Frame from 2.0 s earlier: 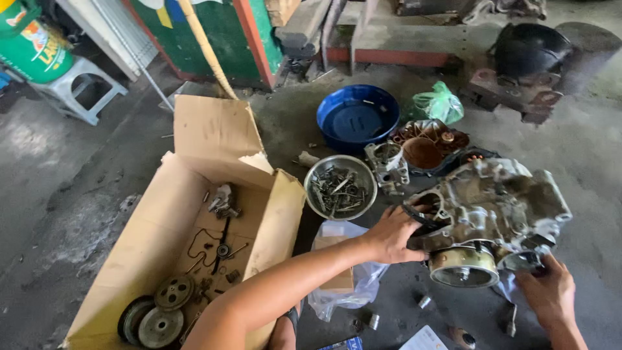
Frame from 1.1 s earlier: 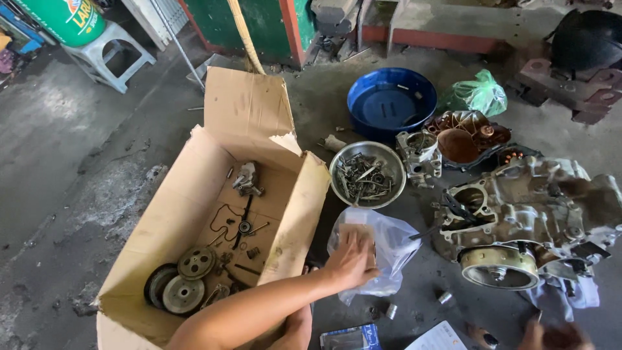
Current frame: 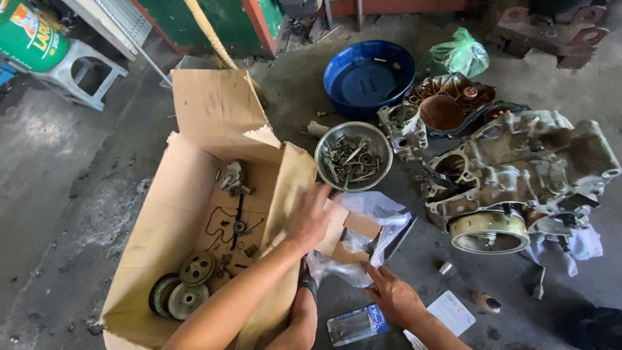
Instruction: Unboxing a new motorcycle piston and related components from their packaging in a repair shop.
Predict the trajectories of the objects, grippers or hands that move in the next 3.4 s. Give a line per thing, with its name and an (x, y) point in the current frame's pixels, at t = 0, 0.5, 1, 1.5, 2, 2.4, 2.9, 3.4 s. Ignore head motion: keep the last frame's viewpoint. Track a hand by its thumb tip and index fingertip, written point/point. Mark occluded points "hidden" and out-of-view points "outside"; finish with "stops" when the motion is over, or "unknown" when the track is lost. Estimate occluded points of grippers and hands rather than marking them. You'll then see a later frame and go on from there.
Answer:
small brown cardboard box: (350, 241) (348, 242) (346, 247) (343, 250) (350, 258) (351, 262) (355, 267) (354, 281)
bubble wrap pouch: (356, 240) (358, 245) (360, 250) (354, 250) (359, 256) (363, 265) (367, 272) (373, 286)
silver cylinder block: hidden hidden hidden hidden (360, 258) (363, 267) (367, 274) (372, 288)
left hand: (322, 209)/(342, 190) (352, 256)/(359, 235) (352, 256)/(359, 234) (348, 253)/(353, 242) (352, 253)/(356, 245) (351, 270)/(356, 259) (366, 273)/(365, 265) (362, 296)/(363, 283)
right hand: (369, 292)/(364, 263) (372, 282)/(378, 261) (361, 299)/(351, 278) (363, 301)/(355, 280) (371, 276)/(385, 263) (379, 288)/(385, 250) (379, 294)/(394, 252) (375, 307)/(392, 268)

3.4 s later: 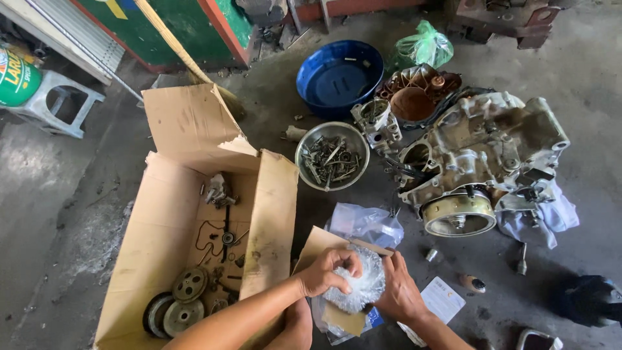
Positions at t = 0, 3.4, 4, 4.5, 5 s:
bubble wrap pouch: (358, 279) (472, 291) (410, 293) (385, 300) (384, 293)
silver cylinder block: (357, 281) (469, 308) (419, 315) (395, 305) (380, 291)
left hand: (348, 290)/(347, 277) (422, 337)/(428, 339) (378, 321)/(374, 298) (391, 312)/(417, 283) (371, 315)/(383, 259)
right hand: (368, 300)/(380, 260) (464, 314)/(482, 287) (434, 326)/(438, 274) (418, 319)/(422, 290) (432, 293)/(431, 291)

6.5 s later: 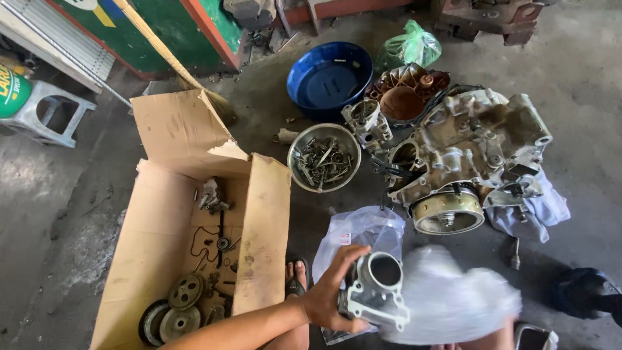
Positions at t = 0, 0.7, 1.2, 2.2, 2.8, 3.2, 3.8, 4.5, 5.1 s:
bubble wrap pouch: (455, 297) (492, 295) (449, 256) stops
silver cylinder block: (375, 290) (371, 281) (428, 305) (414, 277) (427, 285) (428, 296) stops
translucent plastic shopping bag: (360, 241) (360, 241) (360, 241) (349, 262) stops
white piston box: hidden hidden hidden hidden (357, 260) (350, 246) (421, 287) (429, 278) (525, 294)
slim white parts box: hidden hidden hidden hidden (342, 258) (330, 237) (352, 266) hidden hidden
left hand: (361, 325)/(369, 248) (352, 314)/(365, 273) (425, 320)/(451, 289) (339, 240)/(348, 223) (346, 276)/(353, 243) (340, 262)/(344, 229) (354, 271)/(358, 248) (404, 284)/(409, 275) (515, 326)/(527, 219)
right hand: (483, 307)/(475, 273) (473, 313)/(478, 259) (423, 326)/(440, 273) (417, 272)/(422, 270) (425, 277)/(449, 273) (425, 275)/(451, 254) (436, 277)/(415, 275) (423, 302)/(431, 255) (573, 325)/(534, 223)

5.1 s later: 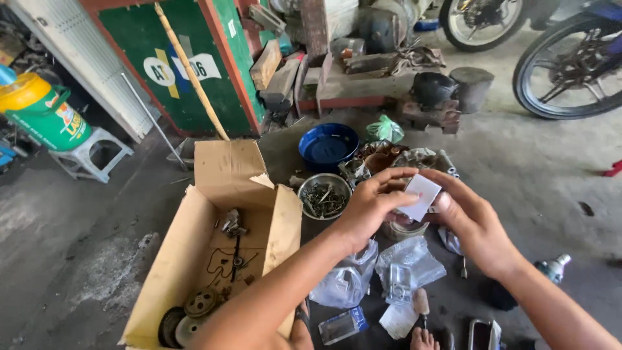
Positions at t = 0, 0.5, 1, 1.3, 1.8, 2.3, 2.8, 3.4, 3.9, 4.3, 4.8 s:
white piston box: (419, 197) (394, 262) (386, 268) (389, 262) (388, 261) (395, 268) (388, 273) (377, 276) (388, 275) (386, 279) (384, 283)
left hand: (410, 198)/(418, 171) (381, 256)/(392, 240) (372, 270)/(376, 254) (377, 265)/(383, 246) (379, 267)/(387, 246) (377, 268)/(395, 250) (385, 278)/(384, 261) (375, 294)/(366, 266) (383, 284)/(386, 260) (378, 286)/(380, 267) (389, 297)/(376, 281)
right hand: (433, 203)/(422, 175) (402, 267)/(395, 253) (386, 278)/(392, 261) (390, 276)/(399, 255) (406, 270)/(398, 252) (394, 283)/(401, 249) (380, 291)/(397, 260) (369, 296)/(386, 261) (374, 290)/(396, 258) (377, 295)/(394, 262) (376, 296)/(387, 264)

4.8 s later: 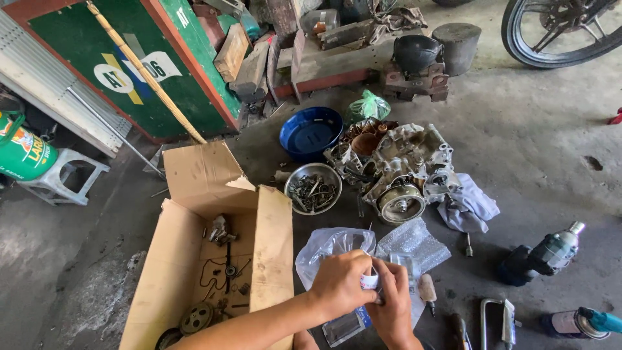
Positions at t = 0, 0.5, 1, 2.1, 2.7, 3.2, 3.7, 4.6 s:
white piston box: (371, 280) (380, 286) (386, 282) (390, 277) (387, 277) (370, 285) (367, 288) (370, 335)
silver piston: hidden hidden hidden hidden (367, 274) (346, 255) (343, 249) (348, 258)
small clear plastic bag: hidden hidden hidden (391, 288) (366, 271) (345, 249) (341, 244) (347, 253)
left hand: (376, 295)/(362, 279) (364, 291)/(367, 287) (368, 293)/(365, 287) (379, 298)/(375, 296) (366, 266)/(362, 262) (340, 226)/(344, 230) (330, 221)/(334, 229) (341, 228)/(343, 233)
right hand: (364, 293)/(373, 259) (383, 266)/(361, 260) (396, 271)/(380, 258) (419, 263)/(390, 252) (408, 260)/(381, 253) (395, 260)/(365, 263) (389, 263)/(358, 260) (370, 268)/(360, 257)

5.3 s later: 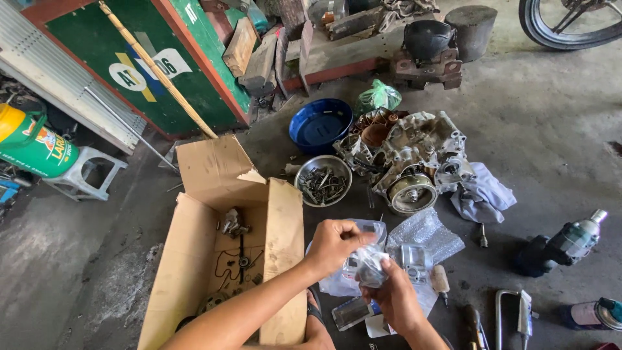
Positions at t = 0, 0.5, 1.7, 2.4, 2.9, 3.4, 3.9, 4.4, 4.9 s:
silver piston: (370, 270) (381, 267) (373, 251) (349, 224) (370, 243) (372, 255) (380, 254) (393, 267) hidden
small clear plastic bag: (368, 264) (376, 263) (367, 251) (373, 302) (381, 337) stops
left hand: (373, 240)/(363, 247) (375, 265)/(365, 258) (360, 263)/(363, 241) (345, 223)/(350, 215) (361, 246)/(369, 229) (362, 245)/(367, 238) (359, 237)/(360, 236) (335, 295)/(332, 309) (350, 259)/(349, 265)
right hand: (386, 261)/(366, 263) (396, 253)/(376, 268) (376, 268)/(380, 236) (389, 288)/(388, 285) (393, 250)/(379, 235) (387, 261)/(373, 253) (395, 254)/(372, 249) (399, 253)/(390, 258) (365, 286)/(353, 286)

